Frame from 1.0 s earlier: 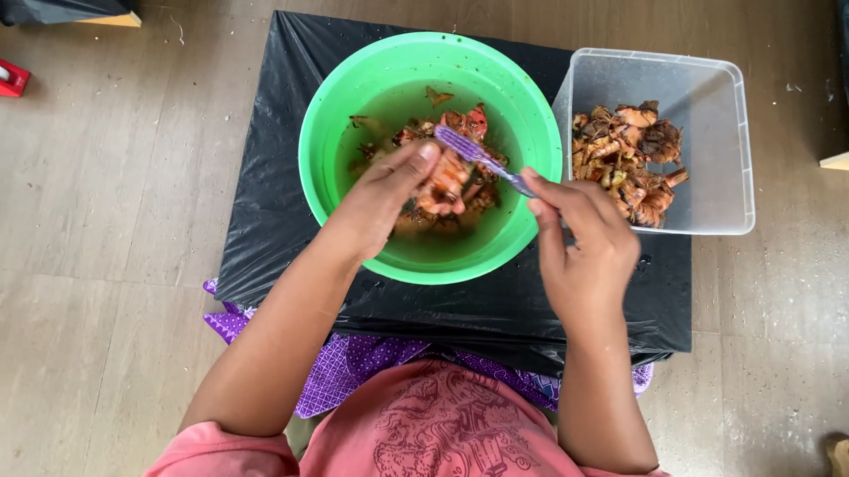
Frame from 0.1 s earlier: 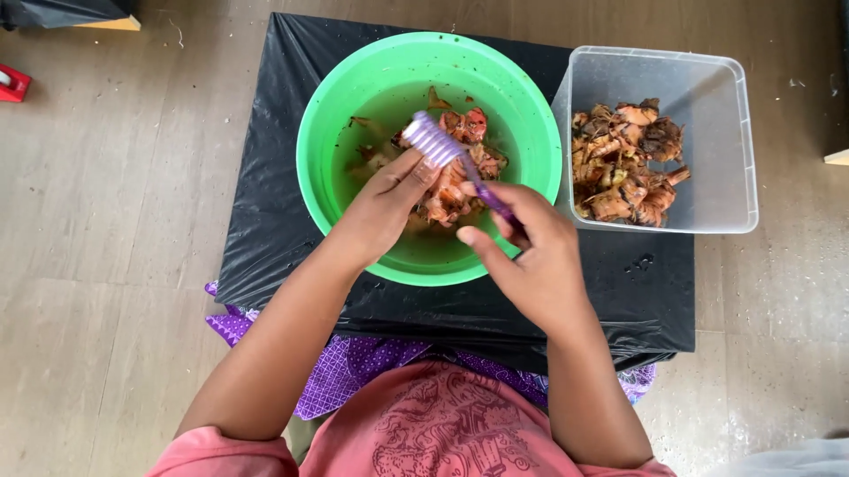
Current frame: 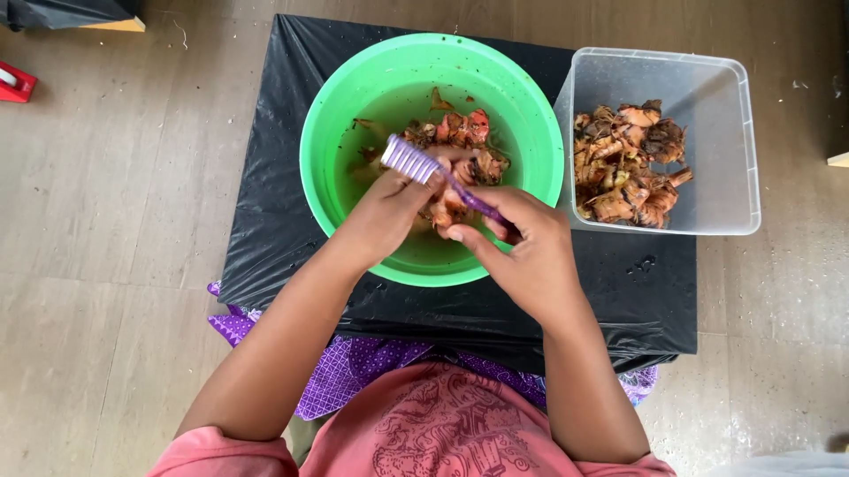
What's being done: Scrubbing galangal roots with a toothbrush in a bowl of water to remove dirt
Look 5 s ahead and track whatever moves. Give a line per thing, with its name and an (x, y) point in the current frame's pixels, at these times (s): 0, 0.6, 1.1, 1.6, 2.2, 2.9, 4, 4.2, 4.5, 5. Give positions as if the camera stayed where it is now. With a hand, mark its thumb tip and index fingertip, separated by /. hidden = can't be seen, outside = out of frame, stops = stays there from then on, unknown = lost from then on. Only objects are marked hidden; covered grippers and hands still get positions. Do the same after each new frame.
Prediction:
purple toothbrush: (460, 189) (483, 159) (549, 132) (489, 158) (468, 155) (506, 157) (506, 158) (492, 173) (507, 159) (494, 145)
pinkish galangal root: (446, 201) (454, 198) (442, 178) (449, 201) (446, 190) (418, 159) (414, 156) (416, 143) (455, 155) (435, 148)
left hand: (440, 166)/(465, 157) (446, 164)/(474, 153) (422, 148)/(451, 132) (446, 168)/(470, 161) (461, 209)/(464, 172) (426, 158)/(431, 108) (411, 176)/(416, 143) (394, 139)/(417, 114) (443, 178)/(464, 130) (440, 184)/(432, 114)
right hand: (451, 228)/(458, 193) (474, 189)/(467, 188) (518, 166)/(509, 167) (478, 188)/(475, 162) (480, 168)/(483, 165) (516, 186)/(520, 159) (536, 210)/(522, 166) (522, 224)/(505, 174) (534, 214)/(521, 161) (507, 190)/(511, 145)

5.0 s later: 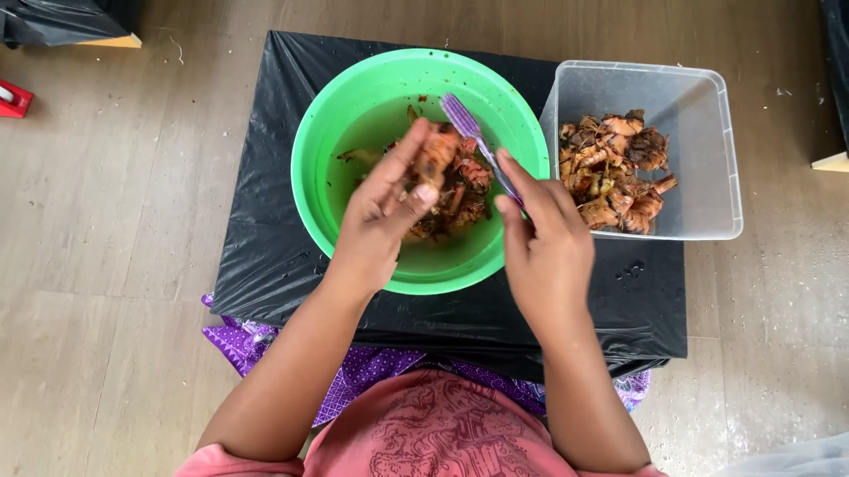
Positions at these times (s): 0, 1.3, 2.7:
purple toothbrush: (488, 156) (488, 201) (487, 192)
pinkish galangal root: (431, 159) (429, 188) (423, 191)
left hand: (436, 194)/(428, 126) (423, 198)/(435, 133) (408, 171)/(430, 160)
right hand: (502, 199)/(505, 156) (511, 227)/(502, 211) (518, 216)/(510, 193)

